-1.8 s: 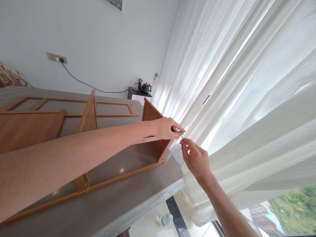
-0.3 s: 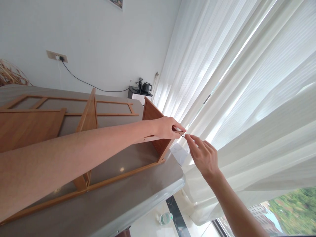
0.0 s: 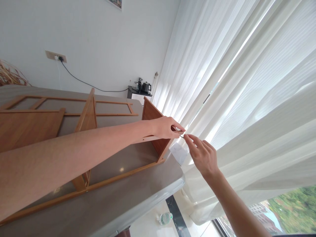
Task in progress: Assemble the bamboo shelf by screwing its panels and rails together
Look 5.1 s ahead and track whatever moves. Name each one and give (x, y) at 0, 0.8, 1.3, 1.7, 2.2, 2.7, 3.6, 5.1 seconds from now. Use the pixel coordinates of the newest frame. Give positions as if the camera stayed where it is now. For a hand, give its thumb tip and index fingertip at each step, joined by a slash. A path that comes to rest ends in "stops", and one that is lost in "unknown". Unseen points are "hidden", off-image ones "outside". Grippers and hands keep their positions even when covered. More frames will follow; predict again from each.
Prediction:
right hand: (194, 141)/(186, 137) (183, 143)/(180, 142) (184, 143)/(182, 141) (184, 143)/(182, 141) (189, 142)/(184, 140) (181, 143)/(180, 145) (184, 143)/(183, 143) (186, 143)/(182, 142)

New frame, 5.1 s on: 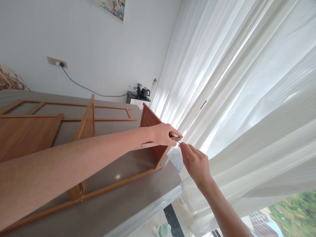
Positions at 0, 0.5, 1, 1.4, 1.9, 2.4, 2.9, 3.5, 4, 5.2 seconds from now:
right hand: (184, 149)/(180, 148) (182, 149)/(180, 149) (182, 150)/(180, 150) (189, 151)/(181, 147) (181, 149)/(178, 150) (176, 150)/(176, 153) (178, 150)/(177, 151) (183, 150)/(179, 151) (178, 149)/(176, 152) (189, 151)/(181, 147)

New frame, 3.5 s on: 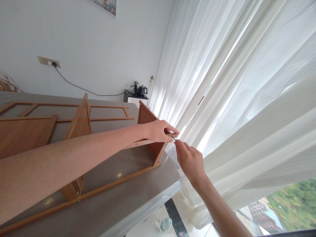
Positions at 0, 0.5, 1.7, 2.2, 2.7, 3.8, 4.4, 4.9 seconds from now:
right hand: (179, 146)/(176, 147) (174, 144)/(173, 148) (186, 147)/(177, 143) (171, 143)/(170, 148) (173, 145)/(173, 149) (172, 143)/(172, 148) (172, 144)/(172, 149) (175, 145)/(173, 147)

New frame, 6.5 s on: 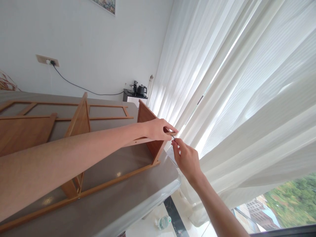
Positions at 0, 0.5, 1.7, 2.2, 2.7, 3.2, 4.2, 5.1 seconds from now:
left hand: (170, 139)/(178, 133) (171, 139)/(178, 133) (170, 140)/(178, 133) (170, 140)/(178, 133) (170, 140)/(178, 133) (169, 139)/(178, 134) (171, 129)/(170, 131) (169, 132)/(170, 133)
right hand: (175, 144)/(174, 146) (184, 146)/(177, 143) (174, 143)/(173, 146) (174, 144)/(174, 147) (181, 145)/(177, 145) (186, 145)/(178, 142) (179, 145)/(178, 147) (183, 144)/(177, 143)

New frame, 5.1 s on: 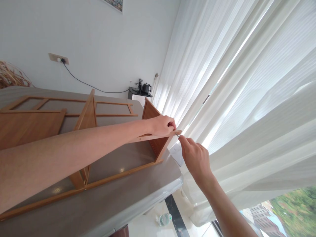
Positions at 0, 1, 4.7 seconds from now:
small metal hex key: (177, 136) (178, 146) (149, 182)
left hand: (173, 130)/(174, 132) (176, 132)/(175, 133) outside
right hand: (186, 143)/(181, 141) (177, 152)/(176, 156) (141, 195)/(146, 190)

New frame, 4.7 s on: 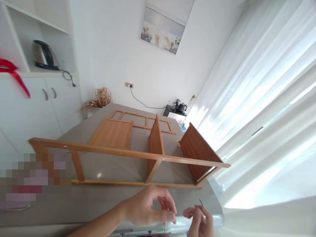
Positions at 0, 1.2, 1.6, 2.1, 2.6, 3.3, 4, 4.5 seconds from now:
small metal hex key: (201, 203) (205, 194) (202, 190) (204, 192) (208, 186) (203, 186) (208, 188) (202, 188)
left hand: (176, 221)/(175, 217) (203, 193)/(202, 194) (200, 189)/(197, 186) (198, 188)/(197, 175) (198, 188)/(197, 178) (197, 188)/(195, 176) stops
right hand: (197, 211)/(197, 209) (209, 198)/(203, 196) (207, 194)/(202, 194) (205, 195)/(202, 195) (210, 189)/(206, 189) (206, 182)/(202, 183) (210, 188)/(208, 187) (204, 191)/(204, 190)

